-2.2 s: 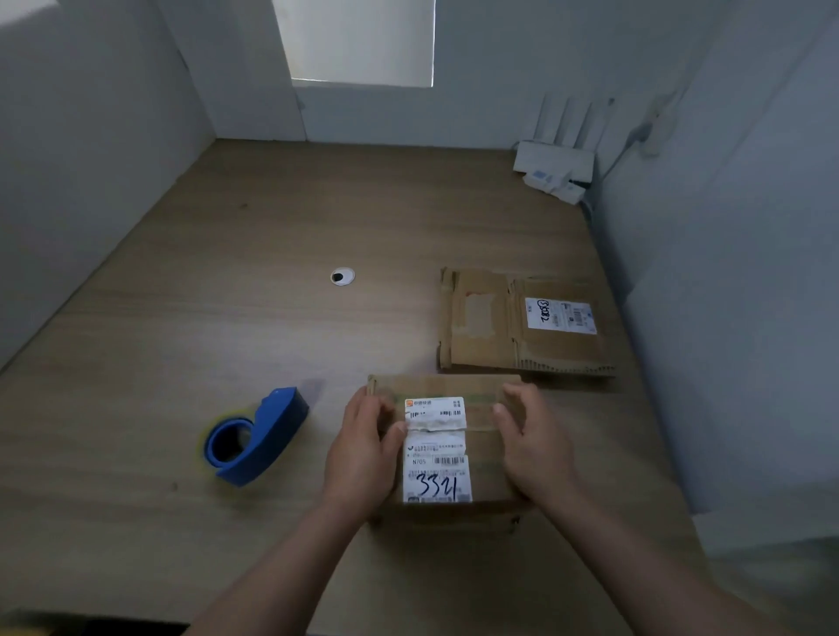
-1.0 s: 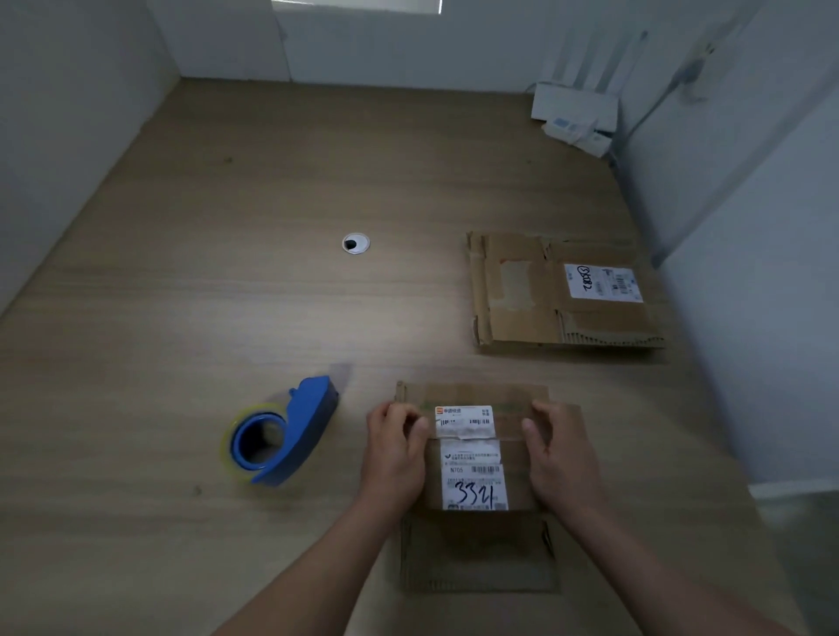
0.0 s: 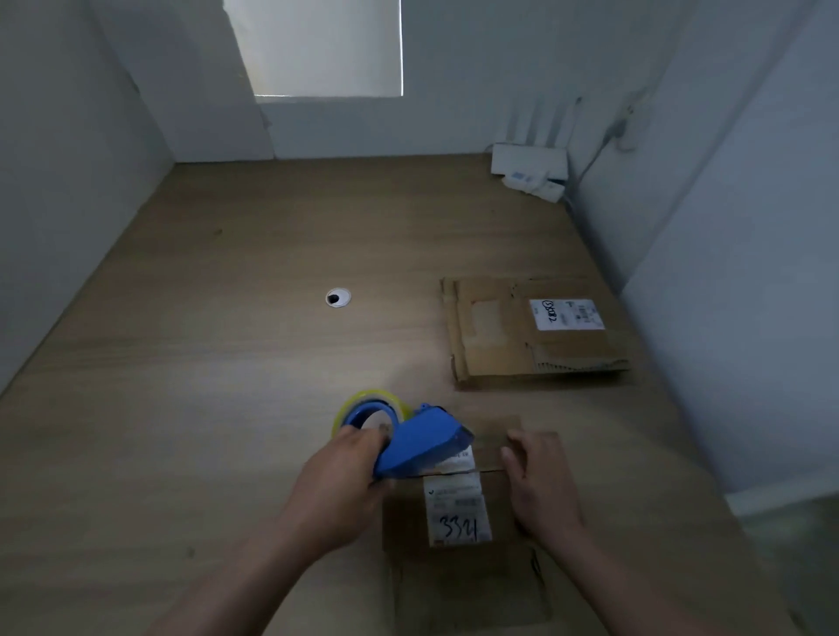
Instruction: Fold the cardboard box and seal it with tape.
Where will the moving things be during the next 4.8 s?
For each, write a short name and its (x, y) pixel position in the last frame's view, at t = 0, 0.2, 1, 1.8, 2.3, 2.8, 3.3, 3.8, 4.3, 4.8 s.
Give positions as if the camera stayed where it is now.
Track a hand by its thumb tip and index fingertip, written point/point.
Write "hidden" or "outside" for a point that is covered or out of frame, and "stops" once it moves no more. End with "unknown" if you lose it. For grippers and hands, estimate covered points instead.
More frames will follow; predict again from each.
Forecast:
cardboard box labeled 3321: (461, 505) (468, 510) (489, 502) (489, 502) (489, 502) (469, 511) (458, 521) (439, 521) stops
blue tape dispenser with yellowish tape roll: (404, 437) (436, 455) (449, 455) (430, 448) (425, 459) (424, 466) (390, 485) (278, 536) (284, 536) (264, 552)
left hand: (395, 467)/(394, 448) (432, 481)/(429, 460) (431, 482)/(426, 469) (441, 460)/(405, 447) (435, 471)/(399, 456) (435, 479)/(396, 463) (409, 485)/(373, 480) (300, 521)/(268, 530) (309, 523)/(273, 529) (279, 545)/(254, 557)
right hand: (507, 445)/(510, 430) (512, 446)/(507, 428) (507, 437)/(509, 448) (565, 449)/(556, 461) (543, 463)/(540, 474) (533, 442)/(532, 449) (506, 452)/(498, 478) (500, 451)/(493, 476) (496, 453)/(490, 473) (495, 453)/(489, 481)

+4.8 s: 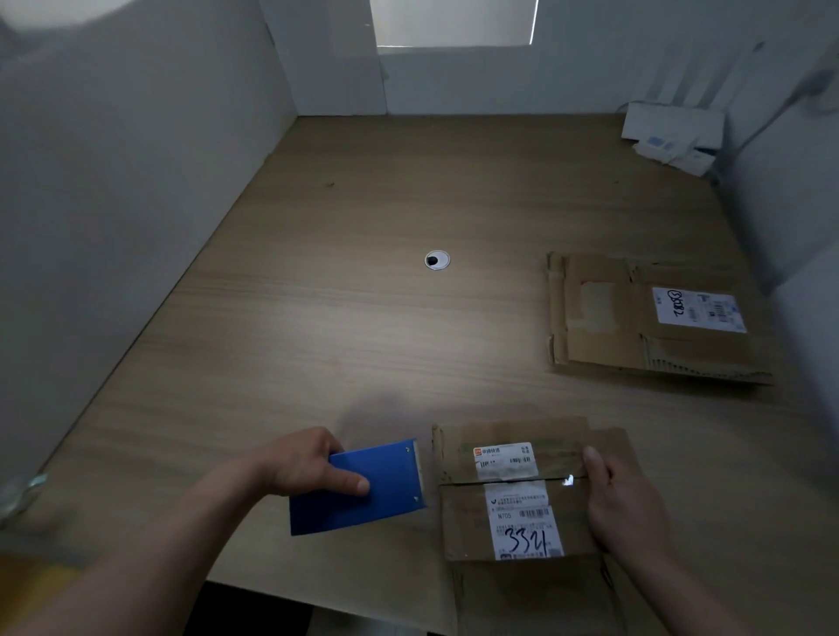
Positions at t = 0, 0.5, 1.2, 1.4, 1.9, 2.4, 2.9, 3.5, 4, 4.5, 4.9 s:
cardboard box labeled 3321: (518, 502) (519, 504) (520, 499) (544, 493) (550, 508) (541, 495) (554, 503) stops
blue tape dispenser with yellowish tape roll: (357, 486) (355, 488) (383, 472) (389, 446) (391, 461) (386, 434) (449, 415) (531, 441) (574, 464) (529, 422) (495, 403)
left hand: (372, 484)/(347, 488) (376, 478)/(348, 481) (397, 458)/(360, 464) (403, 435)/(364, 458) (399, 450)/(370, 470) (391, 428)/(363, 441) (450, 430)/(426, 414) (521, 460)/(499, 441) (572, 521)/(531, 459) (525, 472)/(487, 423) (483, 455)/(458, 403)
right hand: (591, 445)/(578, 473) (589, 444)/(579, 472) (596, 455)/(601, 431) (634, 481)/(652, 443) (480, 489)/(450, 433) (506, 412)/(514, 403) (542, 398)/(536, 361) (579, 426)/(560, 410) (609, 463)/(586, 427) (586, 428)/(574, 415) (539, 386)/(530, 385)

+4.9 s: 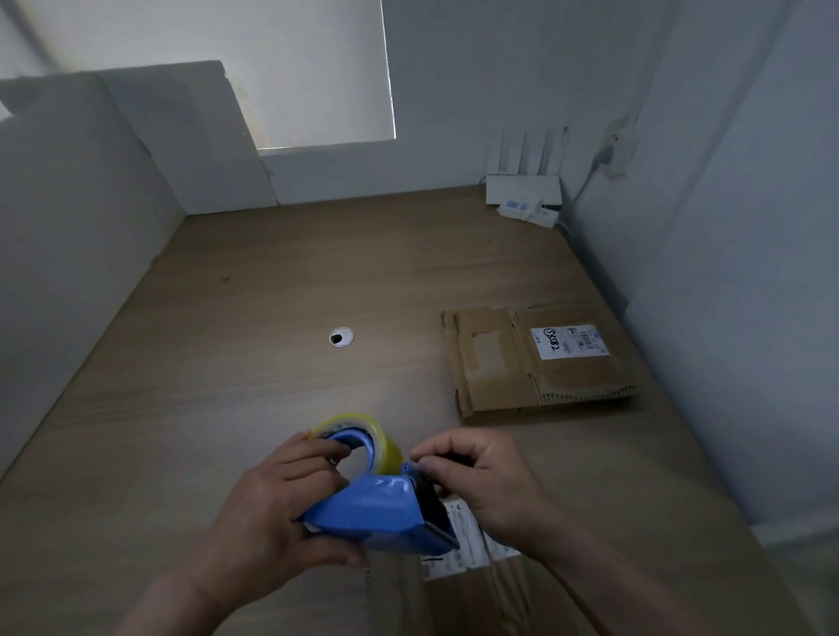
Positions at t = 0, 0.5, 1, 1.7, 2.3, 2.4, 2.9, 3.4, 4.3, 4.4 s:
blue tape dispenser with yellowish tape roll: (380, 489) (368, 463) (394, 476) (396, 484) (389, 480) (388, 483) (396, 490) (338, 496) (400, 452) (400, 453)
left hand: (371, 549)/(347, 497) (364, 521)/(340, 471) (392, 532)/(360, 486) (398, 544)/(360, 498) (392, 539)/(354, 495) (391, 541)/(354, 500) (391, 535)/(352, 507) (328, 521)/(327, 497) (406, 494)/(367, 457) (406, 494)/(367, 458)
right hand: (420, 461)/(408, 463) (433, 454)/(400, 430) (460, 476)/(418, 469) (463, 466)/(458, 475) (451, 470)/(466, 461) (456, 479)/(467, 472) (453, 472)/(438, 447) (530, 395)/(522, 379) (459, 447)/(455, 430) (458, 447)/(449, 431)

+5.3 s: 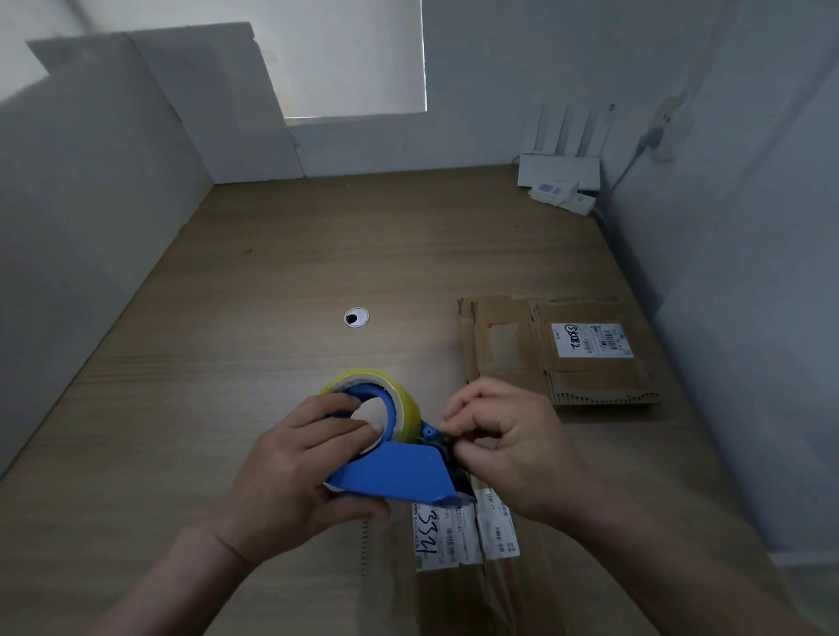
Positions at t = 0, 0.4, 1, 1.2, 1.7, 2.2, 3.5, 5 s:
blue tape dispenser with yellowish tape roll: (393, 446) (402, 450) (389, 467) (390, 472) (383, 470) (372, 482) (388, 514) (394, 467)
left hand: (391, 494)/(374, 422) (389, 504)/(373, 431) (378, 502)/(356, 476) (379, 508)/(355, 481) (371, 512)/(362, 479) (361, 524)/(350, 485) (363, 534)/(346, 508) (390, 532)/(377, 466)
right hand: (455, 439)/(442, 437) (456, 436)/(456, 446) (435, 450)/(435, 446) (431, 448)/(426, 441) (422, 449)/(418, 457) (427, 464)/(431, 479) (442, 498)/(447, 501) (438, 458)/(451, 463)

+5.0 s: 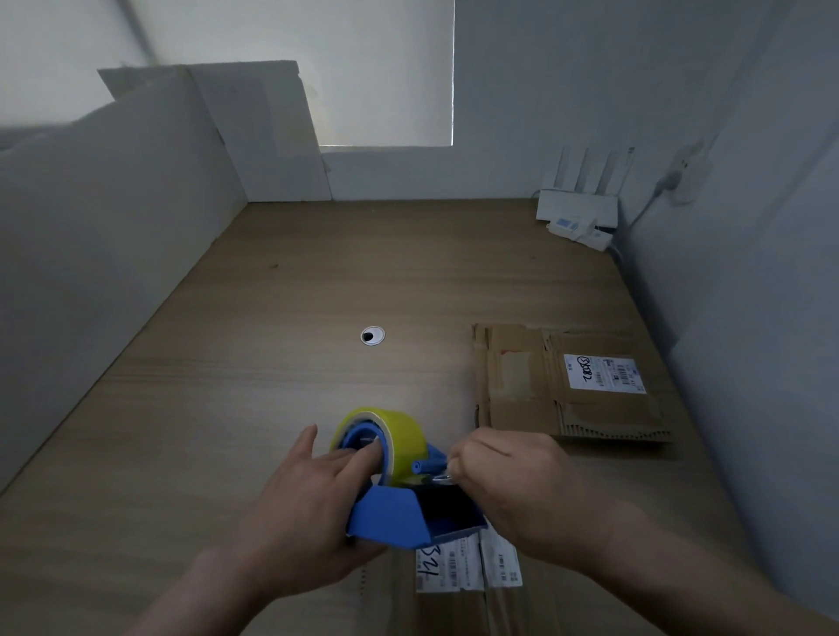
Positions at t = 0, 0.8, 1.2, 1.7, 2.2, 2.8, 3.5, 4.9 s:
blue tape dispenser with yellowish tape roll: (404, 481) (400, 438) (409, 445) (413, 453) (418, 454) (420, 436) (424, 420) (431, 413)
left hand: (396, 544)/(388, 479) (356, 447)/(378, 411) (366, 453)/(389, 418) (375, 450)/(406, 418) (384, 448)/(410, 422) (396, 446)/(399, 399) (386, 416)/(416, 384) (387, 410)/(434, 380)
right hand: (447, 475)/(460, 481) (453, 439)/(450, 446) (469, 427)/(464, 444) (459, 438)/(469, 458) (474, 441)/(468, 461) (476, 436)/(483, 448) (479, 447)/(466, 432) (470, 422)/(485, 443)

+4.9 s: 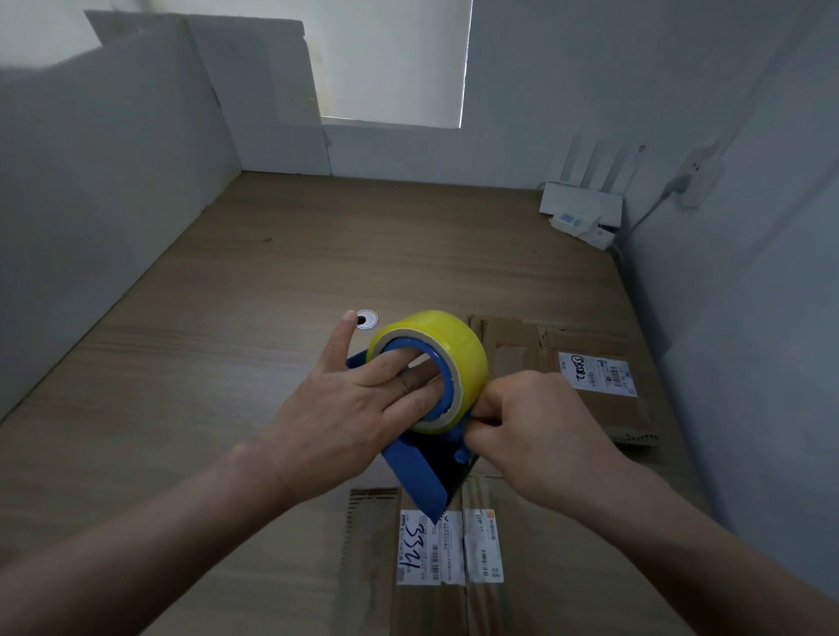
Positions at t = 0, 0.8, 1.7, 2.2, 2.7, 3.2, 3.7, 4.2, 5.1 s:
blue tape dispenser with yellowish tape roll: (426, 407) (431, 411) (422, 398) (435, 398) (437, 400) (422, 393) (436, 424) (426, 484) (347, 490)
left hand: (380, 401)/(431, 373) (389, 406)/(434, 378) (384, 392)/(415, 361) (389, 396)/(429, 364) (396, 395)/(431, 364) (386, 399)/(411, 364) (414, 470)/(440, 412) (391, 528)/(410, 496) (348, 502)/(324, 497)
right hand: (466, 419)/(481, 442) (471, 415)/(485, 435) (486, 424)/(468, 408) (501, 417)/(502, 430) (508, 426)/(500, 431) (518, 401)/(518, 410) (513, 428)/(488, 420) (480, 469)/(470, 469) (544, 451)/(531, 461)

